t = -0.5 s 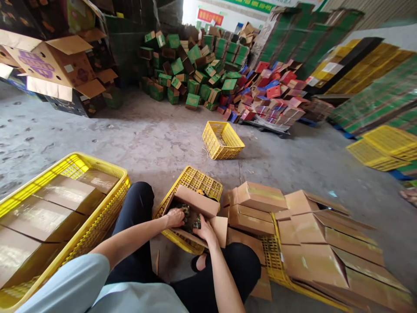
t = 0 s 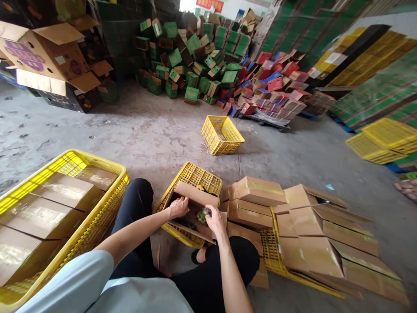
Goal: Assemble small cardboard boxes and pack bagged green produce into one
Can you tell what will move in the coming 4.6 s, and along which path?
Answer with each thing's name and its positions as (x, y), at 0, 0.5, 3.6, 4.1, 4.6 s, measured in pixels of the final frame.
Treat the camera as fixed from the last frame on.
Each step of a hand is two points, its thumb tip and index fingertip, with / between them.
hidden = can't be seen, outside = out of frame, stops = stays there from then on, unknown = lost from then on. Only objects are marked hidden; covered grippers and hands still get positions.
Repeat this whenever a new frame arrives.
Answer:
right hand: (208, 216)/(204, 206) (204, 214)/(205, 214) (204, 226)/(201, 227) (198, 227)/(198, 219) (203, 222)/(205, 211)

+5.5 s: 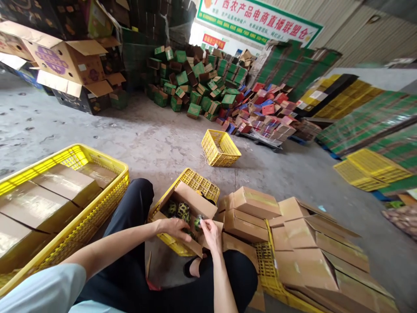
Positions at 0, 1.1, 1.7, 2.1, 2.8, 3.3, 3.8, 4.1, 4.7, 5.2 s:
bagged green produce: (199, 223) (210, 213) (207, 213) (207, 211) (214, 222) (206, 211) (205, 209) (205, 208) (211, 211) (197, 217)
left hand: (189, 240)/(189, 229) (200, 205)/(197, 204) (205, 208)/(200, 200) (202, 201)/(198, 205) (216, 216)/(211, 219) (206, 196)/(201, 200) (203, 201)/(199, 199) (201, 197)/(197, 201) (202, 204)/(201, 196) (203, 203)/(201, 209)
right hand: (202, 219)/(202, 223) (216, 218)/(218, 209) (212, 217)/(215, 207) (211, 219)/(213, 208) (220, 214)/(216, 211) (217, 218)/(213, 211) (214, 217)/(214, 209) (222, 215)/(213, 209) (214, 217)/(215, 210) (201, 221)/(201, 218)

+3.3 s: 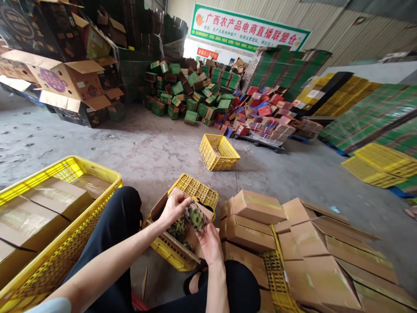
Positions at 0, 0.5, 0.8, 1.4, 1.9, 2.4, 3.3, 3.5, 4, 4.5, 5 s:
bagged green produce: (196, 217) (195, 215) (195, 213) (202, 216) (185, 223) (181, 232) (189, 232) (189, 224) (183, 208) (178, 212) (175, 217)
yellow tape dispenser: (207, 208) (207, 208) (207, 208) (207, 208) (207, 208) (207, 208) (207, 208) (207, 208) (199, 203) (207, 210) (227, 229)
left hand: (194, 200)/(191, 205) (191, 206)/(190, 204) (190, 201)/(188, 206) (191, 209)/(192, 201) (191, 208)/(191, 214) (191, 215)/(185, 227) (193, 211)/(186, 225) (190, 205)/(182, 217) (186, 192)/(178, 203) (182, 191)/(182, 205) (188, 196)/(194, 204)
right hand: (208, 223)/(205, 216) (205, 223)/(207, 215) (215, 220)/(205, 214) (205, 223)/(208, 216) (191, 228)/(192, 225) (194, 223)/(192, 220) (197, 221)/(195, 224) (202, 217)/(197, 216) (201, 209)/(206, 212) unknown

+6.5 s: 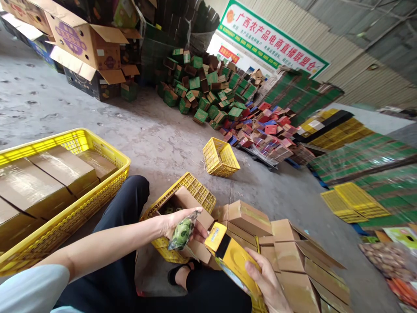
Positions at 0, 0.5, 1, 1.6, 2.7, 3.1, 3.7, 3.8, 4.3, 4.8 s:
bagged green produce: (182, 232) (186, 236) (179, 220) (183, 223) (198, 228) (188, 215) (188, 225) (185, 228) (193, 233) (189, 234)
yellow tape dispenser: (233, 259) (232, 263) (236, 271) (231, 265) (237, 232) (208, 200) stops
strip of clear tape: hidden hidden hidden hidden (219, 220) (213, 219) (207, 218) (207, 227) (200, 227) (196, 225)
left hand: (202, 207)/(205, 231) (201, 207)/(204, 232) (192, 193)/(195, 219) (198, 198)/(196, 219) (208, 196)/(215, 226) (194, 189)/(200, 205) (202, 198)/(206, 209) (199, 199)/(202, 213) (199, 201)/(199, 212) unknown
right hand: (244, 258)/(237, 250) (239, 263)/(237, 262) (245, 270)/(239, 268) (238, 263)/(237, 264) (238, 230)/(240, 240) (207, 201)/(208, 200) (209, 219)/(208, 224) (217, 224)/(216, 230) (200, 229)/(205, 236) (195, 231)/(202, 236)

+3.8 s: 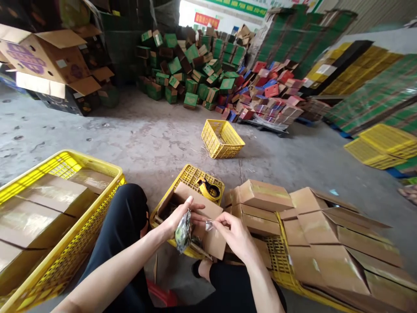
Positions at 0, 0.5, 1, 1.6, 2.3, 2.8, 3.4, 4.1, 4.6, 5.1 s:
bagged green produce: (183, 231) (189, 238) (186, 239) (187, 240) (194, 236) (196, 232) (194, 239) (190, 244) (190, 239) (193, 227)
strip of clear tape: (208, 224) (197, 229) (192, 226) (198, 229) (199, 221) (207, 225) (196, 222) (197, 227) hidden hidden
right hand: (217, 219)/(219, 225) (190, 236)/(199, 241) (193, 234)/(202, 238) (202, 234)/(204, 221) (198, 225)/(195, 226) (214, 239)/(213, 230) (195, 240)/(196, 225) (195, 236)/(191, 234) (199, 236)/(197, 227) (197, 240)/(196, 225)

